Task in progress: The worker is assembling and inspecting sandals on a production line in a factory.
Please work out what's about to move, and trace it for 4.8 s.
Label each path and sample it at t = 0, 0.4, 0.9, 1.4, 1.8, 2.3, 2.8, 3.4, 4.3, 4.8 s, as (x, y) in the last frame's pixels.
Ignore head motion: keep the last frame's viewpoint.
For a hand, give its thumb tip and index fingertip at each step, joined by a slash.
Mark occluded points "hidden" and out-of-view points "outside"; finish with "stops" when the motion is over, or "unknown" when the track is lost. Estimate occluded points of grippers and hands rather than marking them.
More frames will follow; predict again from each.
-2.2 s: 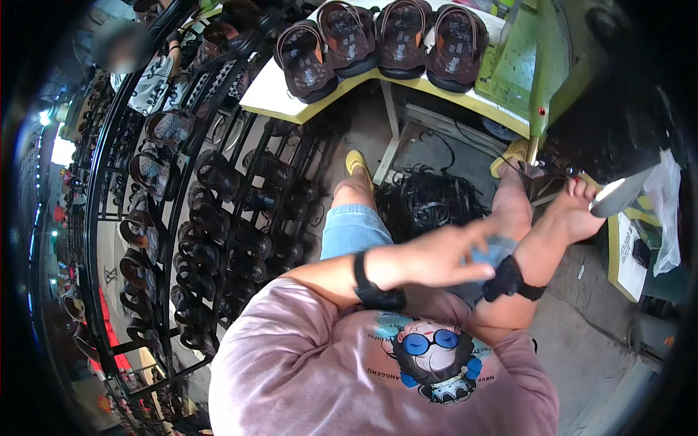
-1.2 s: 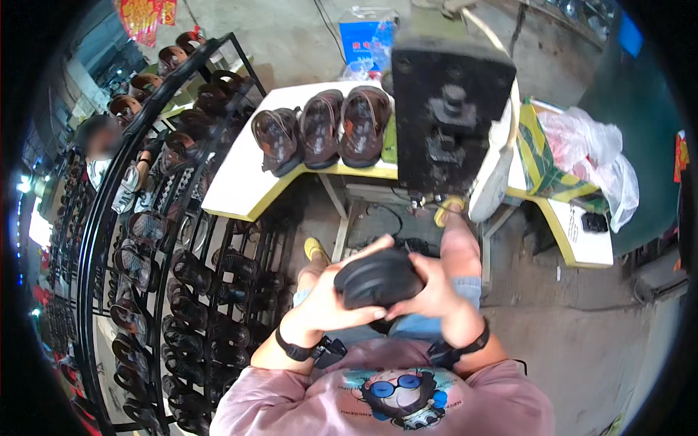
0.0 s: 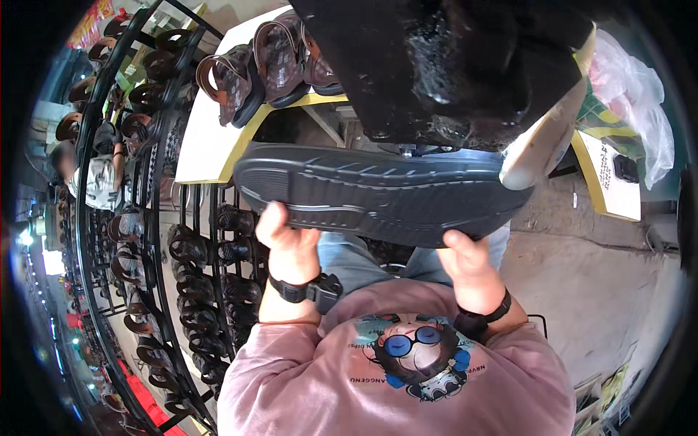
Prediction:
brown sandal with black sole: (382, 196) (368, 196) (416, 215) (419, 202) (403, 198) (402, 200) (434, 205) (158, 163) (197, 141) (197, 141)
brown sandal with black sole: (231, 85) (231, 85) (231, 85) (231, 85) (231, 85) (231, 85) (231, 85) (231, 85) (215, 80) (383, 218)
left hand: (256, 207)/(286, 153) (355, 190)/(344, 137) (402, 228)/(395, 176) (374, 228)/(366, 184) (276, 202)/(303, 169) (405, 209)/(387, 183) (397, 209)/(391, 185) (204, 192)/(177, 176) (243, 106)/(229, 92) (374, 246)/(374, 198)
right hand: (448, 239)/(454, 188) (360, 234)/(362, 191) (420, 195)/(452, 165) (411, 295)/(431, 273) (429, 229)/(438, 187) (369, 230)/(382, 187) (465, 223)/(476, 165) (440, 180)/(440, 165) (371, 201)/(364, 186) (394, 238)/(400, 184)

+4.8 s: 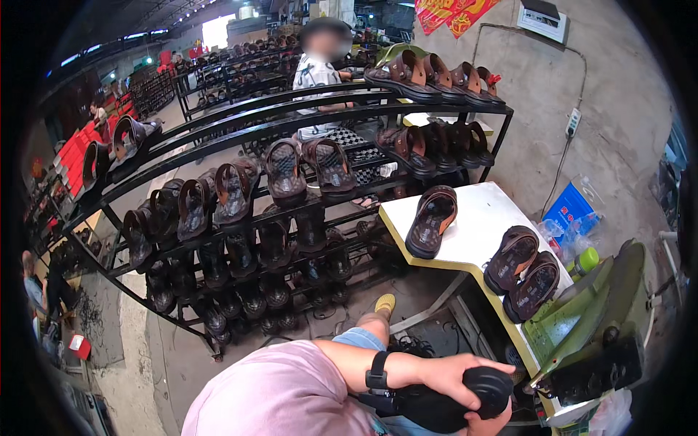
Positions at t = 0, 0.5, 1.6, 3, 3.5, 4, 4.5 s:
brown sandal with black sole: (480, 395) (511, 427) (487, 377) (514, 400) (505, 407) (496, 377) (496, 394)
left hand: (479, 403)/(498, 385) (508, 431)/(521, 416) (460, 313)/(488, 312) (486, 399)/(501, 380) (480, 396)/(497, 381) (466, 334)/(491, 321) (498, 396)/(508, 378)
right hand: (466, 407)/(490, 388) outside (484, 427)/(493, 408) (455, 425)/(476, 429) outside (482, 422)/(503, 416) (479, 410)/(497, 402)

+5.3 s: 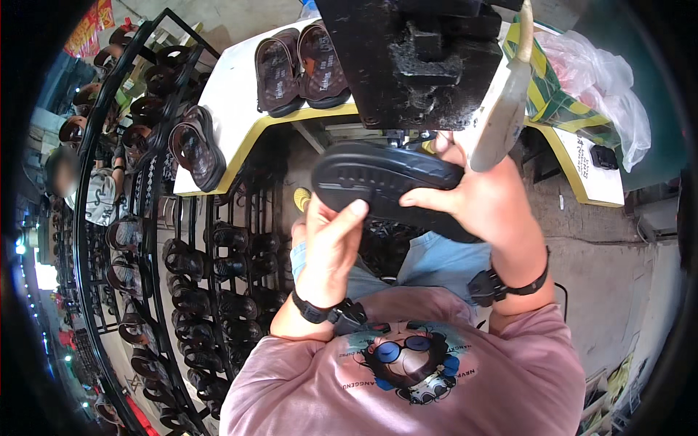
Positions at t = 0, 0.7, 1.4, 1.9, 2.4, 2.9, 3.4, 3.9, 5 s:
brown sandal with black sole: (398, 191) (227, 107) (220, 114) stops
brown sandal with black sole: (279, 73) (279, 73) (365, 232) (465, 196) (373, 197) (376, 194) (411, 198) (413, 201) (399, 201)
left hand: (362, 204)/(351, 168) (262, 148)/(250, 119) (377, 281)/(382, 213) (440, 212)/(437, 180) (271, 199)/(274, 143) (357, 205)/(351, 161) (408, 221)/(408, 171) (359, 221)/(354, 185) (376, 200)/(372, 177)
right hand: (411, 202)/(442, 151) (418, 195)/(419, 183) (388, 278)/(386, 221) (510, 243)/(480, 215) (437, 230)/(436, 186) (369, 221)/(377, 179) (390, 192)/(424, 135) (409, 276)/(406, 234) (400, 240)/(434, 181)

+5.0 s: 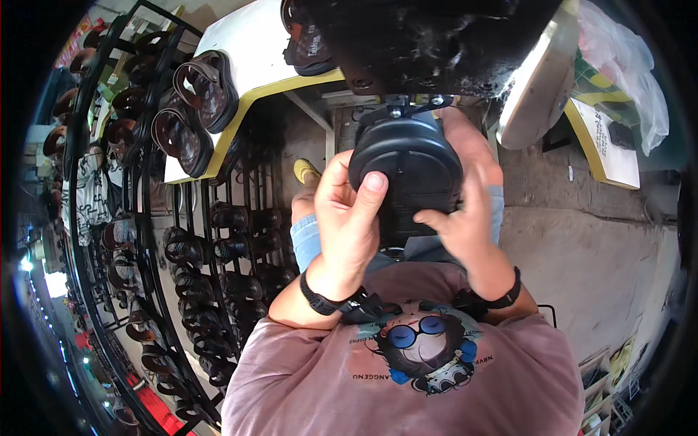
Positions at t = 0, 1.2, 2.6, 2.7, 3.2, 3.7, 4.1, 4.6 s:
brown sandal with black sole: (406, 174) (247, 55) stops
brown sandal with black sole: (306, 40) (308, 42) (380, 169) (367, 170) (395, 171) (414, 188) (431, 160) (420, 162)
left hand: (378, 177)/(373, 149) (305, 102)/(306, 83) (232, 196)/(271, 131) (191, 178)/(203, 140) (358, 192)/(334, 151) (399, 217)/(370, 170) (434, 210)/(426, 152) (353, 193)/(359, 148)
right hand: (408, 219)/(446, 151) (389, 183)/(389, 160) (455, 208)/(458, 162) (435, 209)/(437, 159) (400, 199)/(427, 144) (421, 203)/(425, 157) (432, 177)/(448, 106) (449, 223)/(442, 182)

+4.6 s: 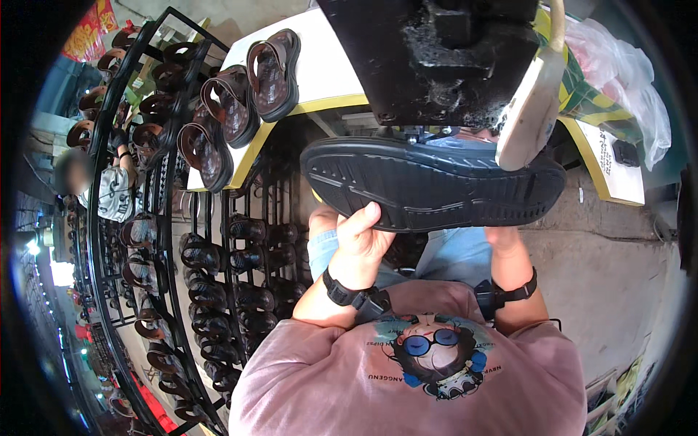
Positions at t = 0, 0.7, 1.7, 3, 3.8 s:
brown sandal with black sole: (205, 152) (205, 152) (205, 152) (91, 289) (105, 305)
brown sandal with black sole: (230, 105) (230, 105) (230, 105) (102, 230) (96, 249)
brown sandal with black sole: (274, 74) (274, 74) (274, 74) (105, 158) (97, 195)
brown sandal with black sole: (432, 183) (411, 179) (322, 76) (122, 86) (91, 156)
brown sandal with black sole: (157, 344) (157, 344) (157, 344) (157, 344) (163, 361)
brown sandal with black sole: (137, 276) (137, 276) (137, 276) (137, 276) (170, 322)
left hand: (371, 209)/(377, 168) (421, 200)/(395, 158) (334, 144)/(301, 113) (96, 280)/(83, 282) (163, 333)/(169, 350)
right hand: (459, 241)/(453, 202) (375, 213)/(379, 171) (388, 208)/(400, 186) (115, 181)/(105, 160) (154, 253)/(152, 231)

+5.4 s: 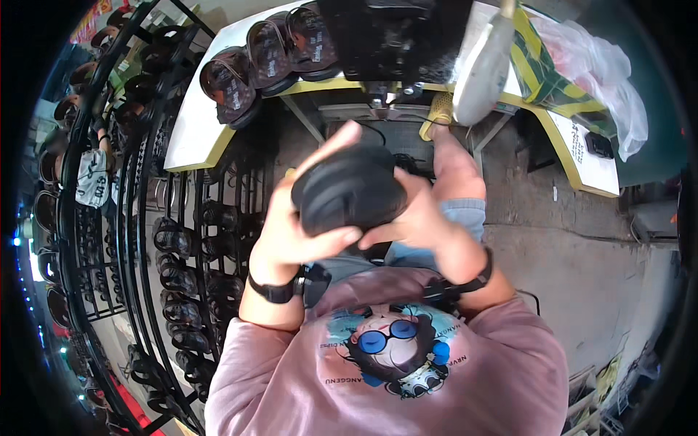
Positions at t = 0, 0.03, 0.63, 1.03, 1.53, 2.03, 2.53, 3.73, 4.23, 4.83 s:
brown sandal with black sole: (349, 193) (366, 189) (439, 165) (349, 155) (371, 160) (396, 164) (404, 168) (394, 163) (387, 170) (191, 123)
left hand: (365, 252)/(367, 192) (377, 233)/(375, 171) (384, 180)/(390, 148) (226, 161)/(256, 108) (349, 178)/(338, 136) (391, 182)/(385, 139) (333, 177)/(334, 147) (382, 162)/(375, 142) (349, 143)/(334, 120) (247, 133)/(239, 101)
right hand: (367, 241)/(364, 183) (380, 242)/(376, 178) (525, 209)/(515, 166) (410, 203)/(408, 160) (365, 180)/(390, 136) (383, 146)/(403, 117) (416, 235)/(413, 195) (404, 197)/(431, 140) (398, 179)/(423, 132) (380, 183)/(381, 154)

